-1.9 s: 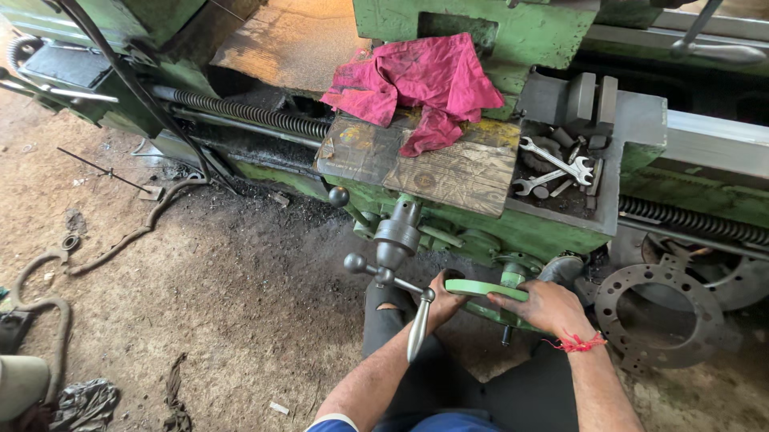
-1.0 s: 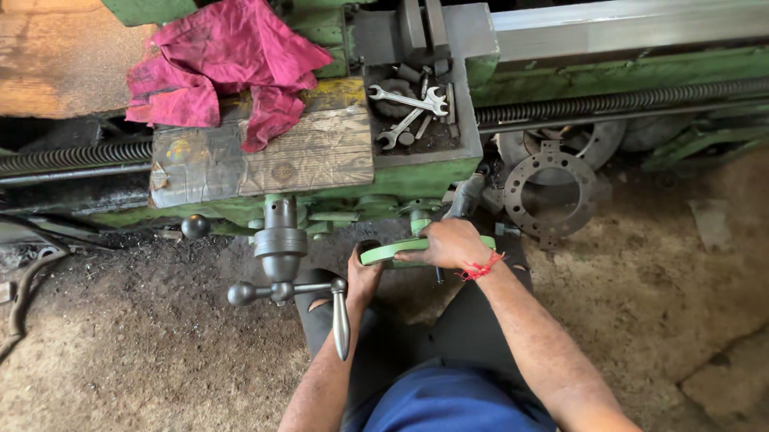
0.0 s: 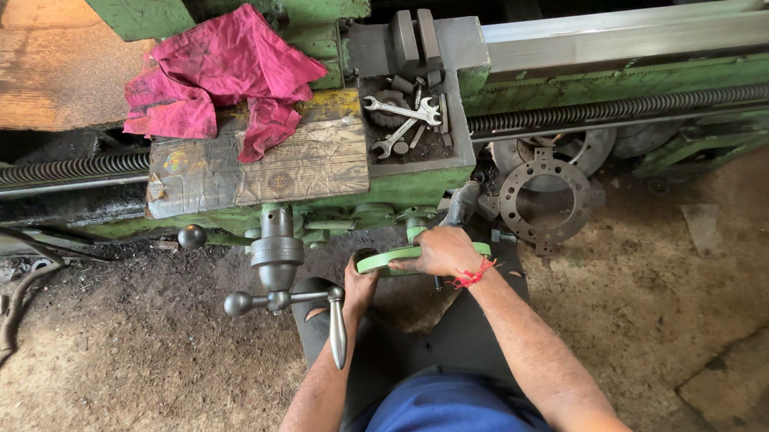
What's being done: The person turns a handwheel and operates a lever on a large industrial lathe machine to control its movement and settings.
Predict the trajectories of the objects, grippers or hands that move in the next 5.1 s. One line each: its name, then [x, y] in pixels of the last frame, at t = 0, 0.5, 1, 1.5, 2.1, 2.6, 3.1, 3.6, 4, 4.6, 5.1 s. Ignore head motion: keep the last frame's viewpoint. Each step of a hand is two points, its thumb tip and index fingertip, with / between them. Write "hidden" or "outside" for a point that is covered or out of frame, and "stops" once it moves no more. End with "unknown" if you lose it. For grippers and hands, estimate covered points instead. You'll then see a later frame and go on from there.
right hand: [392, 271]/[426, 255] [391, 270]/[424, 255] [392, 271]/[426, 255] [388, 270]/[416, 252] [384, 271]/[412, 252] [381, 270]/[416, 254] [380, 272]/[407, 255] stops

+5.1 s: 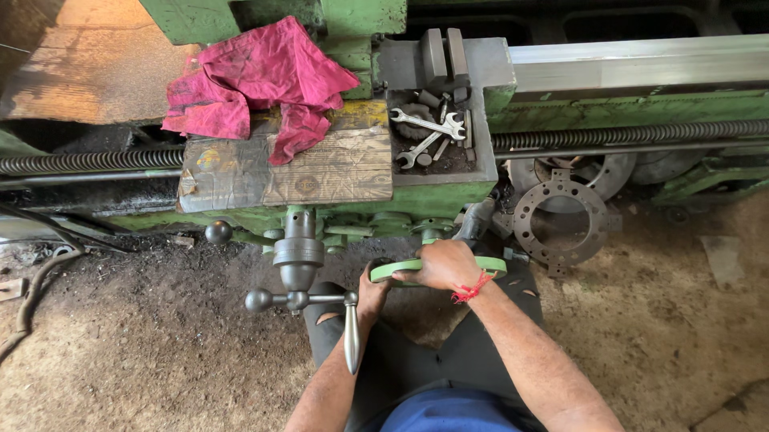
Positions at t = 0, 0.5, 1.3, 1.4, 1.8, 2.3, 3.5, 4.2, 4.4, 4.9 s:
left hand: [394, 278]/[391, 265] [390, 277]/[384, 262] [396, 270]/[391, 258] [396, 271]/[388, 262] [399, 262]/[389, 256] stops
right hand: [396, 280]/[428, 269] [389, 283]/[423, 271] [391, 282]/[418, 268] [390, 283]/[418, 267] [409, 277]/[424, 261] [448, 270]/[464, 243] [438, 272]/[460, 248] [435, 272]/[453, 254] stops

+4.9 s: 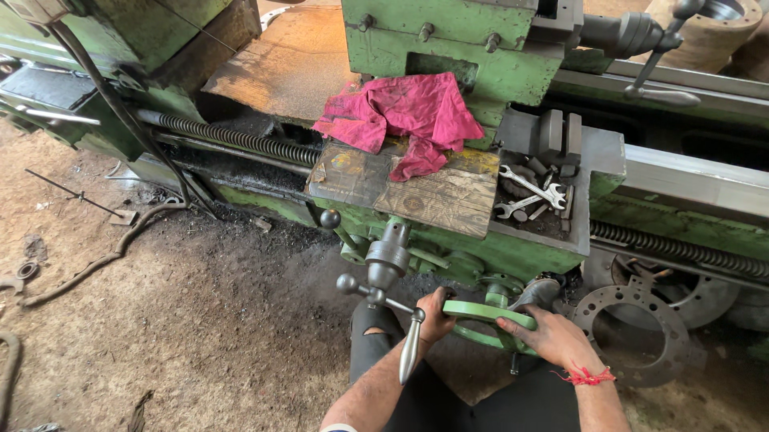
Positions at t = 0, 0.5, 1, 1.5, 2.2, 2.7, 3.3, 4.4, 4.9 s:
left hand: [457, 305]/[452, 295] [453, 306]/[452, 295] [453, 304]/[451, 295] [453, 305]/[451, 296] [454, 309]/[452, 295] [454, 311]/[453, 299] [464, 319]/[463, 303] [478, 311]/[465, 309] [477, 312]/[465, 309]

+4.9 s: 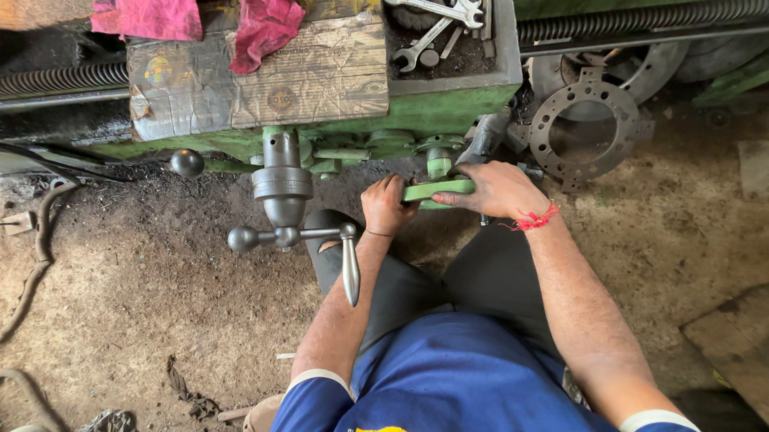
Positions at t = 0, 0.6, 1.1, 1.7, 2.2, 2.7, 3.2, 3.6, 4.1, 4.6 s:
left hand: [416, 186]/[402, 189] [413, 185]/[400, 191] [411, 194]/[396, 191] [380, 189]/[382, 193] [367, 161]/[373, 180] [368, 162]/[373, 179] [369, 160]/[377, 178] [412, 218]/[401, 185] [412, 205]/[402, 181] [411, 201]/[401, 185]
right hand: [437, 204]/[455, 178] [433, 206]/[452, 179] [427, 205]/[452, 186] [421, 208]/[446, 184] [420, 208]/[449, 184] [420, 209]/[450, 182] [417, 208]/[449, 183] [418, 207]/[447, 187] stops

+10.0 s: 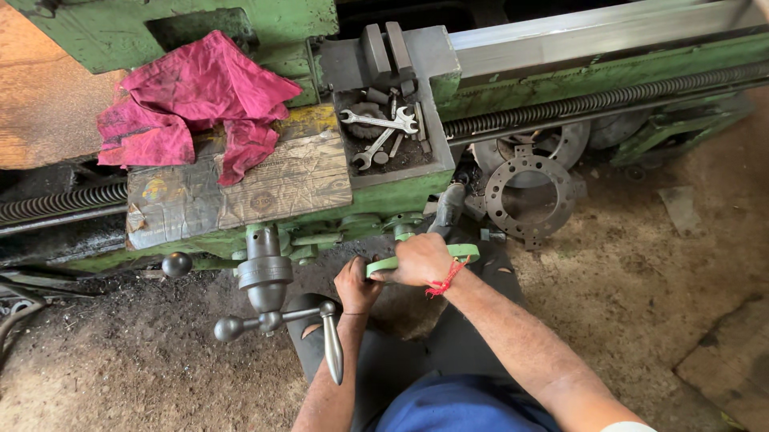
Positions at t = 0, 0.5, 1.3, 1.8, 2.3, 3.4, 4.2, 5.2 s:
right hand: [374, 282]/[410, 261] [375, 282]/[410, 259] [374, 283]/[410, 263] [382, 276]/[411, 254] [417, 138]/[404, 125] [411, 161]/[405, 152] [406, 142]/[405, 130] [380, 278]/[393, 258]

